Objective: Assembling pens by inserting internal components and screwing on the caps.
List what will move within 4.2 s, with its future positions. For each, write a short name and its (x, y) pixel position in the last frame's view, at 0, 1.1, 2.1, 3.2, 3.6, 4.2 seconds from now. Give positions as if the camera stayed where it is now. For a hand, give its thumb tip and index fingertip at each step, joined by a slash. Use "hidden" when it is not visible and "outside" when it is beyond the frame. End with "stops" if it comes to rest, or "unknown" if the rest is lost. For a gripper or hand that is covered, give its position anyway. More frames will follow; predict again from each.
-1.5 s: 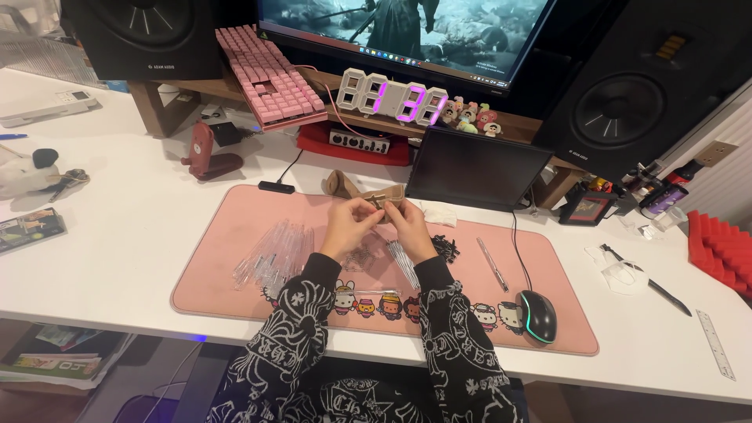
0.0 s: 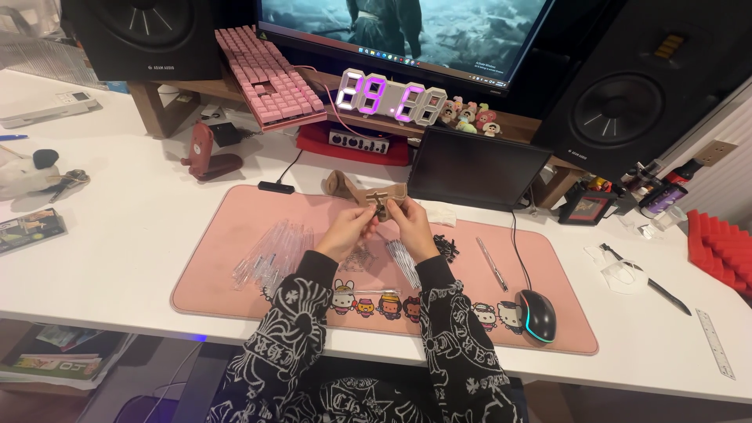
left hand: (376, 205)/(381, 221) (378, 211)/(377, 218) (382, 210)/(377, 213) (375, 199)/(372, 200) (358, 192)/(360, 195) (370, 201)/(370, 198)
right hand: (387, 200)/(383, 196) (387, 199)/(384, 198) (390, 199)/(386, 201) (371, 209)/(378, 211) (377, 205)/(380, 204) (381, 198)/(379, 198)

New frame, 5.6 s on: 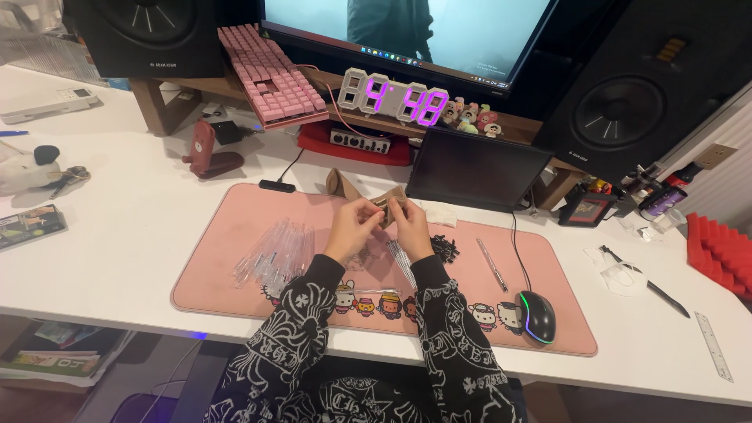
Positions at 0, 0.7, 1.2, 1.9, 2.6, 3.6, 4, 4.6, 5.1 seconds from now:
brown sock: (369, 199) (369, 193) (367, 197) (369, 194) (367, 198) (357, 189) stops
black pen clicker cap with clip: hidden hidden hidden hidden (378, 211) (377, 196) (385, 204) (426, 202) (417, 201)
left hand: (384, 216)/(384, 213) (374, 206)/(375, 202) (377, 213)/(378, 209) (375, 209)/(376, 204) (373, 208)/(374, 204) (369, 195)/(369, 196) (381, 208)/(380, 209) (403, 274)/(395, 261) (398, 297)/(392, 286)
right hand: (390, 200)/(383, 204) (392, 195)/(389, 197) (378, 202)/(379, 203) (390, 197)/(389, 199) (384, 201)/(381, 201) (386, 205)/(390, 182) (389, 205)/(385, 197) (427, 193)/(422, 195) (418, 195)/(417, 199)

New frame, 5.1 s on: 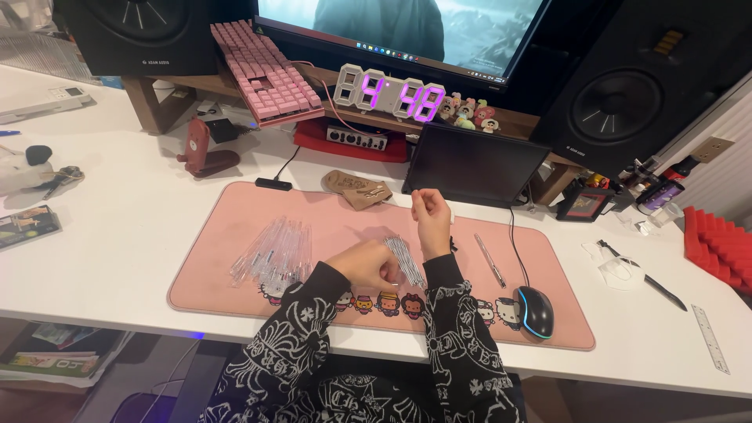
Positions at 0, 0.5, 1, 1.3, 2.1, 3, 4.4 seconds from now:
clear pen barrel: (375, 288) (371, 273) (377, 241) (380, 238) (375, 237) (388, 231) (384, 219)
black pen clicker cap with clip: (415, 198) (407, 197) (407, 202) (403, 205) (388, 206) (401, 205) (401, 194)
left hand: (397, 294)/(390, 283) (402, 258)/(398, 256) (393, 224)/(394, 222) (391, 222)/(392, 220) (388, 214)/(386, 213) (394, 225)/(399, 231) (392, 223)/(394, 219)
right hand: (415, 192)/(414, 195) (420, 193)/(419, 184) (417, 191)/(417, 184) (414, 193)/(413, 184) (391, 203)/(388, 196) (405, 197)/(405, 185) (392, 203)/(403, 177)

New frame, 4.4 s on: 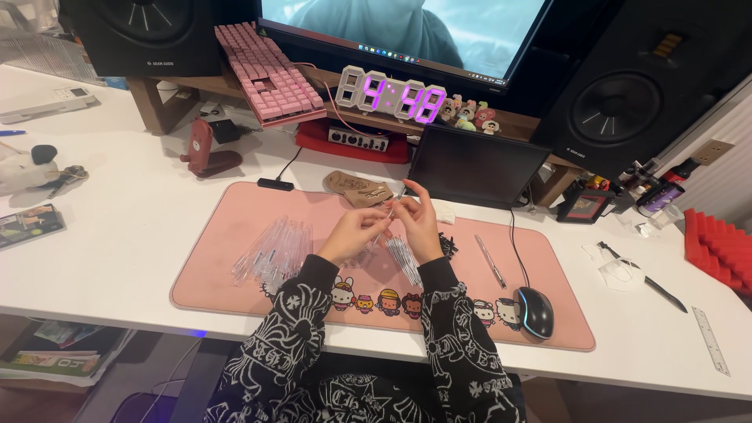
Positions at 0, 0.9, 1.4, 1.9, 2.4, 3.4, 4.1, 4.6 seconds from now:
clear pen barrel: (385, 220) (357, 203) (355, 198) (361, 199) (374, 217) (367, 198) (385, 212) (373, 192)
black pen clicker cap with clip: (402, 195) (375, 216) (376, 218) (385, 221) (362, 233) (345, 185) (412, 201) (403, 198)
left hand: (393, 223)/(395, 220) (341, 183)/(350, 182) (344, 184)/(354, 185) (351, 188)/(361, 186) (375, 205)/(385, 219) (364, 194)/(367, 193) (376, 201)/(388, 209) (364, 192)/(370, 188)
right hand: (393, 203)/(404, 178) (372, 222)/(368, 191) (385, 213)/(368, 201) (393, 205)/(374, 204) (393, 204)/(385, 193) (388, 211)/(381, 205) (413, 196)/(405, 197) (411, 197)/(407, 194)

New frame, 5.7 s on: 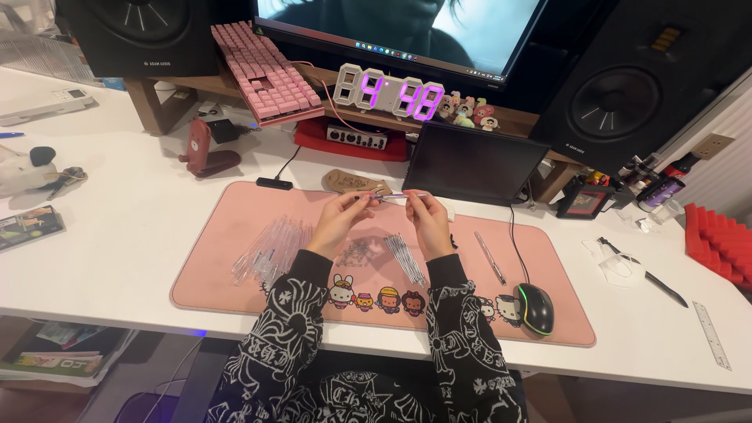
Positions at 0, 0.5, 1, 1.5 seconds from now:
clear pen barrel: (385, 197) (372, 193) (374, 211) (386, 201)
black pen clicker cap with clip: (412, 197) (345, 183) (368, 224) (418, 192)
left hand: (369, 196)/(373, 192) (360, 191)/(361, 188) (376, 203)/(384, 205) (362, 192)/(374, 200)
right hand: (411, 194)/(404, 190) (398, 201)/(393, 197) (395, 202)/(385, 196) (415, 193)/(410, 191)

